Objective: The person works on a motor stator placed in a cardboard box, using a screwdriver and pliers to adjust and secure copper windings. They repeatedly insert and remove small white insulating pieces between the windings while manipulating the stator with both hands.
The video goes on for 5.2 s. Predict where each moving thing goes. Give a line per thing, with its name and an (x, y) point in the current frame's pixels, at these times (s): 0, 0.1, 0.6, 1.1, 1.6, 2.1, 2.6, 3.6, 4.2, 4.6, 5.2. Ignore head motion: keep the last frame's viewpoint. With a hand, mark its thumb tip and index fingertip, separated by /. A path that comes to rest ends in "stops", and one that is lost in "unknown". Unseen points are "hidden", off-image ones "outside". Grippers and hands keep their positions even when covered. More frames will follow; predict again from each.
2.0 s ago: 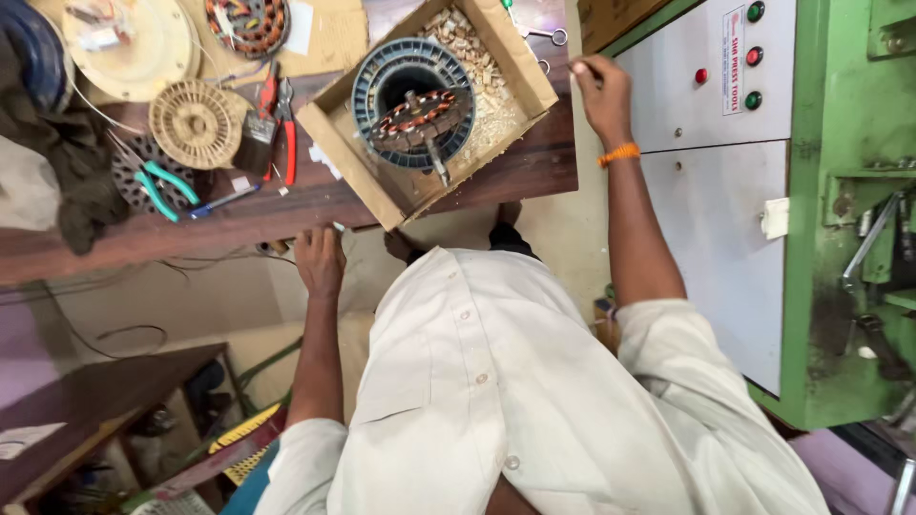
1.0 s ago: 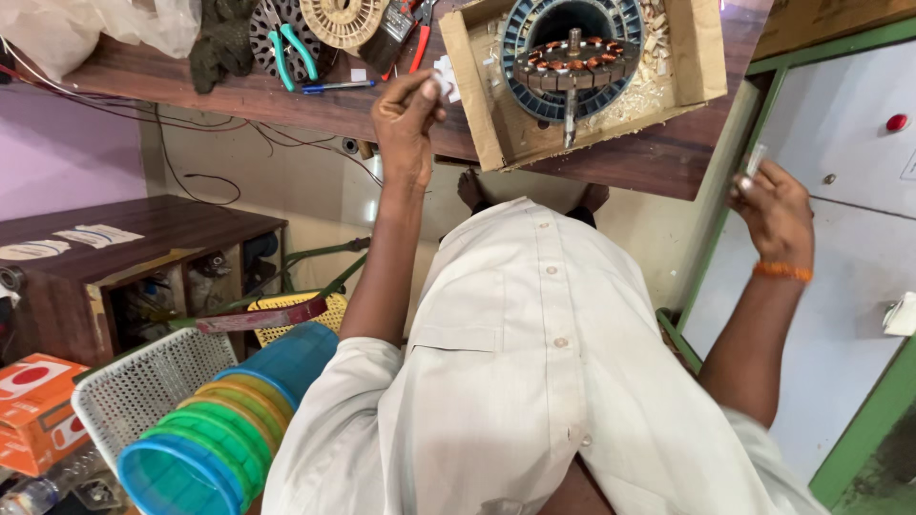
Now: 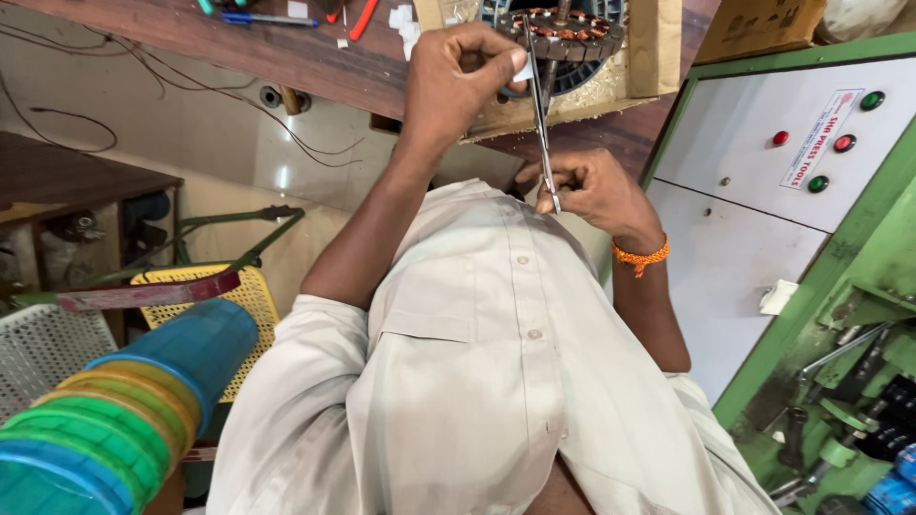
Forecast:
steel scissors: (541, 129) (545, 136) (590, 101) (543, 124) (605, 132) outside stops
small white insulating piece: (522, 67) (525, 66) (522, 34) (535, 62) (517, 28) (464, 88) (524, 123) (521, 98) (550, 68) (540, 81) (534, 94)
left hand: (519, 56)/(518, 61) (519, 51)/(518, 53) (520, 43)/(520, 12) (527, 55)/(529, 53) (506, 23)/(508, 18) (457, 90)/(450, 81) (512, 124)/(505, 121) (508, 94)/(503, 87) (533, 79)/(529, 60) (529, 86)/(533, 69) (521, 90)/(522, 88)
right hand: (537, 207)/(528, 181) (540, 208)/(533, 186) (553, 199)/(545, 151) (531, 218)/(521, 174) (586, 176)/(579, 152) (690, 29)/(690, 16) (534, 125)/(538, 103) (530, 89)/(533, 83) (560, 59)/(568, 42) (545, 78)/(559, 70) (531, 105)/(548, 92)

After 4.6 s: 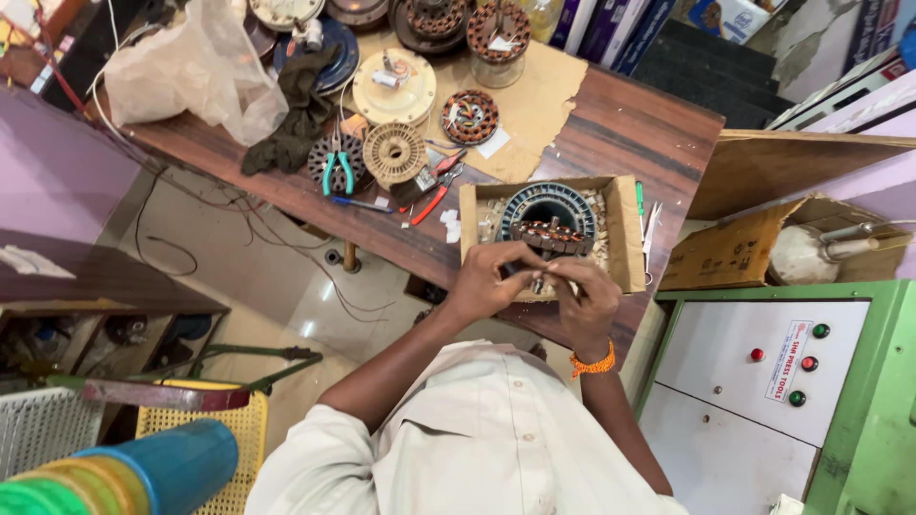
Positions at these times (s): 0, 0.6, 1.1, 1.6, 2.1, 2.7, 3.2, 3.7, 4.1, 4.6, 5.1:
small white insulating piece: (542, 272) (538, 280) (535, 275) (533, 272) (535, 294) (620, 310) (599, 246) (568, 236) (569, 247) (583, 230) (581, 233)
left hand: (534, 274)/(538, 264) (530, 277)/(531, 277) (526, 273)/(525, 268) (524, 269)/(523, 260) (529, 298)/(535, 284) (549, 314)/(563, 263) (555, 236)/(570, 209) (558, 238)/(568, 206) (559, 237)/(566, 211) (567, 234)/(577, 212) (573, 240)/(577, 215)
right hand: (547, 271)/(556, 267) (535, 287)/(547, 279) (543, 277)/(541, 268) (537, 274)/(539, 267) (544, 289)/(541, 292) (619, 309)/(621, 303) (602, 248)/(606, 246) (574, 237)/(577, 234) (575, 240)/(582, 242) (591, 232)/(594, 228) (588, 236)/(590, 231)

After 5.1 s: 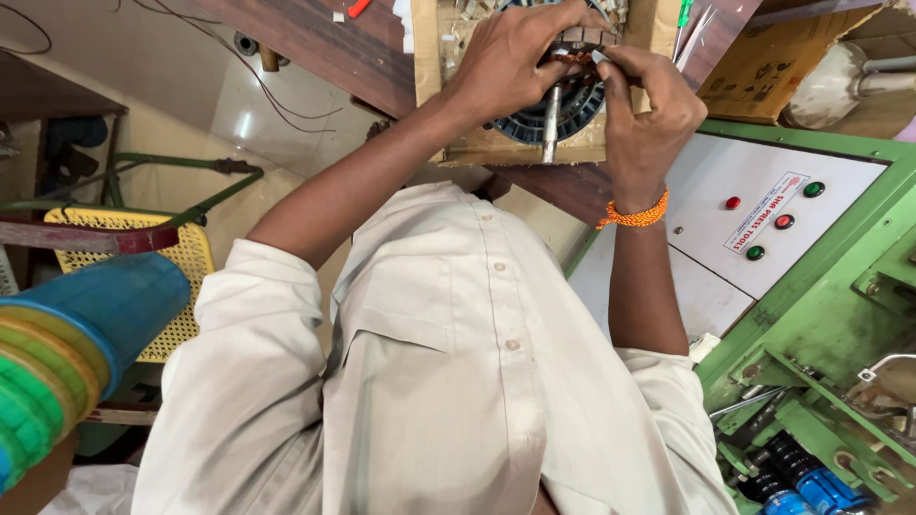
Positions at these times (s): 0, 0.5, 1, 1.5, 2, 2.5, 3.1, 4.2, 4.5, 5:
copper-wound motor stator with shaft: (567, 50) (555, 60) (566, 62) (573, 66) (578, 62) (549, 110) (553, 108) (551, 109) (550, 114) (568, 94)
small white insulating piece: (598, 57) (582, 76) (583, 78) (595, 72) hidden hidden hidden hidden hidden hidden
left hand: (582, 65)/(599, 24) (564, 79)/(583, 38) (568, 88)/(572, 52) (585, 85)/(586, 52) (588, 85)/(592, 55) (549, 146)/(572, 79) (557, 125)/(553, 83) (547, 126)/(558, 87) (548, 127)/(558, 93) (567, 113)/(574, 72)
right hand: (607, 63)/(612, 55) (596, 85)/(597, 82) (596, 84)/(598, 86) (600, 83)/(599, 78) (606, 87)/(599, 72) (559, 127)/(588, 89) (554, 128)/(590, 80) (568, 127)/(586, 88) (565, 125)/(592, 89) (582, 111)/(622, 78)

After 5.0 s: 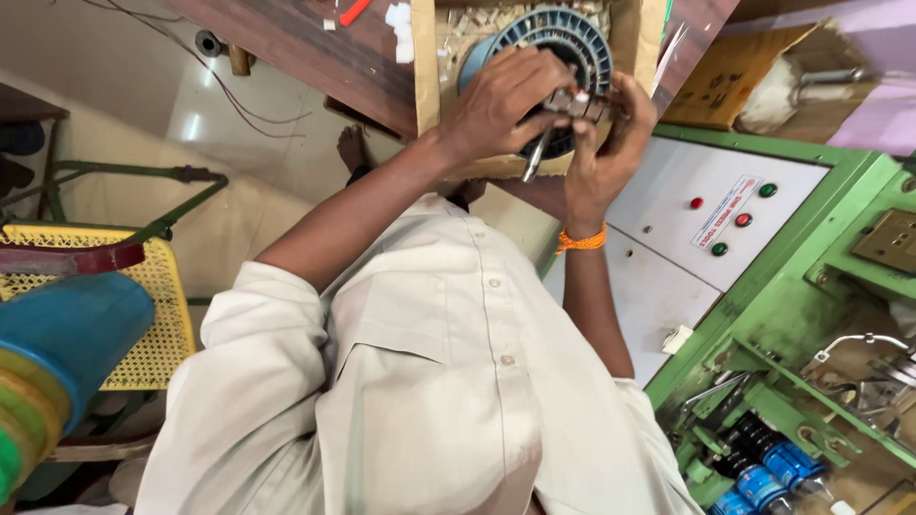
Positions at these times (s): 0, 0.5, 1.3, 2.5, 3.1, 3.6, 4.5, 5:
copper-wound motor stator with shaft: (568, 104) (569, 76) (553, 108) (552, 110) (559, 116) (555, 124) (564, 94) (554, 82)
green-handled screwdriver: (667, 14) (667, 14) (667, 14) (717, 91) (624, 173) (596, 152) (654, 134) (630, 114)
left hand: (562, 122)/(570, 83) (574, 96)/(578, 57) (552, 120)/(570, 89) (537, 128)/(547, 105) (539, 138)/(563, 104) (531, 135)/(575, 113) (561, 115)/(580, 72) (565, 106)/(581, 63)
right hand: (577, 120)/(614, 90) (594, 101)/(599, 83) (649, 117)/(678, 93) (758, 97)/(746, 77) (622, 167)/(668, 166) (581, 142)/(601, 131) (636, 122)/(661, 110) (604, 106)/(614, 92)

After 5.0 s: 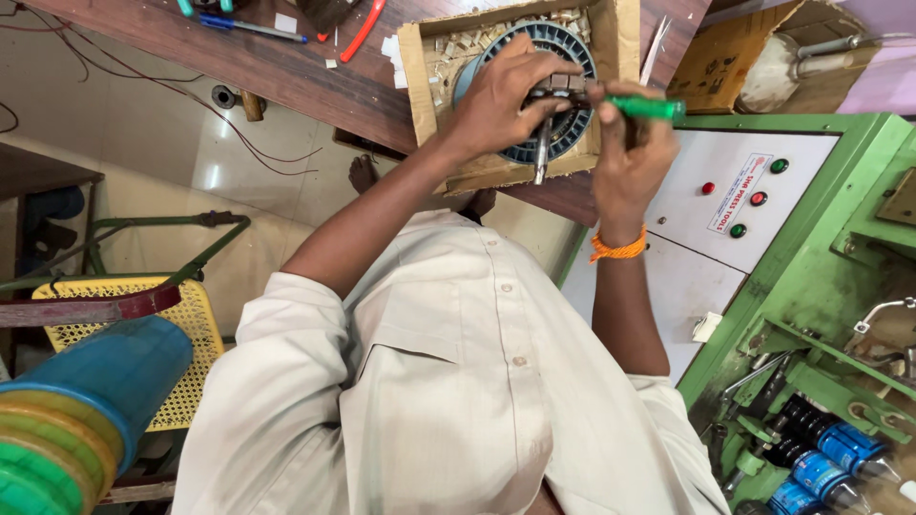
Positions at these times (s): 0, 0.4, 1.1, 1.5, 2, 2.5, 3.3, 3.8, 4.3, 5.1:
green-handled screwdriver: (630, 104) (639, 88) (676, 107) (649, 88) (628, 85) (634, 99) (658, 100) (641, 118) (592, 155) (628, 41)
left hand: (566, 109)/(577, 68) (566, 95)/(571, 61) (556, 95)/(567, 62) (548, 100)/(556, 60) (550, 104)/(563, 60) (561, 91)/(567, 57) (544, 94)/(554, 56) (534, 114)/(552, 72) (524, 111)/(571, 73) (515, 107)/(544, 73)
right hand: (605, 103)/(612, 89) (616, 89)/(625, 73) (663, 100)/(658, 88) (625, 81)/(631, 69) (605, 81)/(611, 68) (605, 92)/(611, 87) (640, 101)/(642, 85) (614, 115)/(620, 99) (573, 139)/(586, 127) (625, 48)/(625, 39)

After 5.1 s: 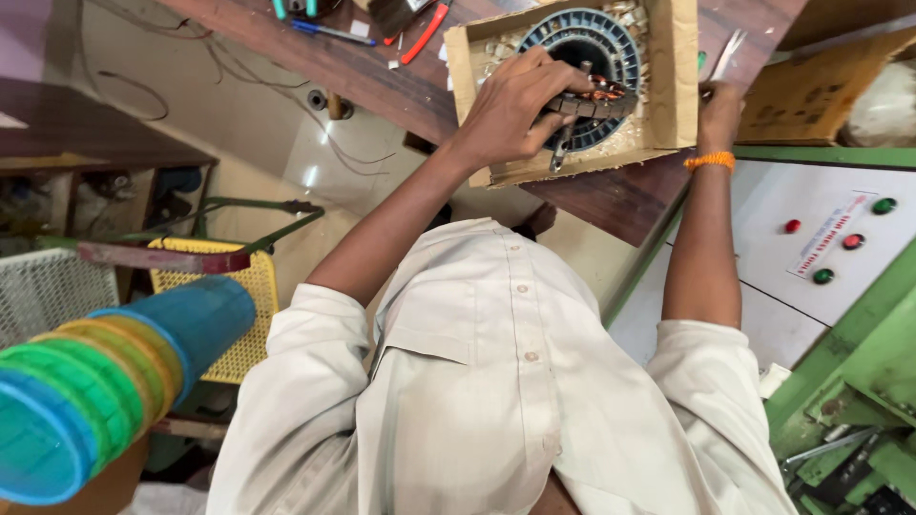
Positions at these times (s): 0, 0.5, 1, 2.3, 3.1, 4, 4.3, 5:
copper-wound motor stator with shaft: (584, 99) (592, 111) (593, 115) (585, 91) stops
steel scissors: (724, 60) (724, 60) (724, 60) (724, 60) (724, 60) (839, 7) (798, 24) (842, 129)
small white insulating piece: hidden hidden hidden (400, 110) (401, 86) (384, 118) (410, 87) (470, 8)
left hand: (558, 118)/(587, 85) (549, 136)/(584, 98) (560, 140)/(584, 100) (414, 136)/(402, 102) (402, 82)/(404, 63) (390, 108)/(385, 86) (419, 73)/(412, 69) (463, 7)/outside
right hand: (696, 70)/(698, 62) (604, 134)/(607, 95) (607, 137)/(618, 111) (677, 191)/(671, 195) (654, 168)/(663, 155) (719, 26)/outside (742, 50)/(773, 20) (743, 161)/(749, 150)

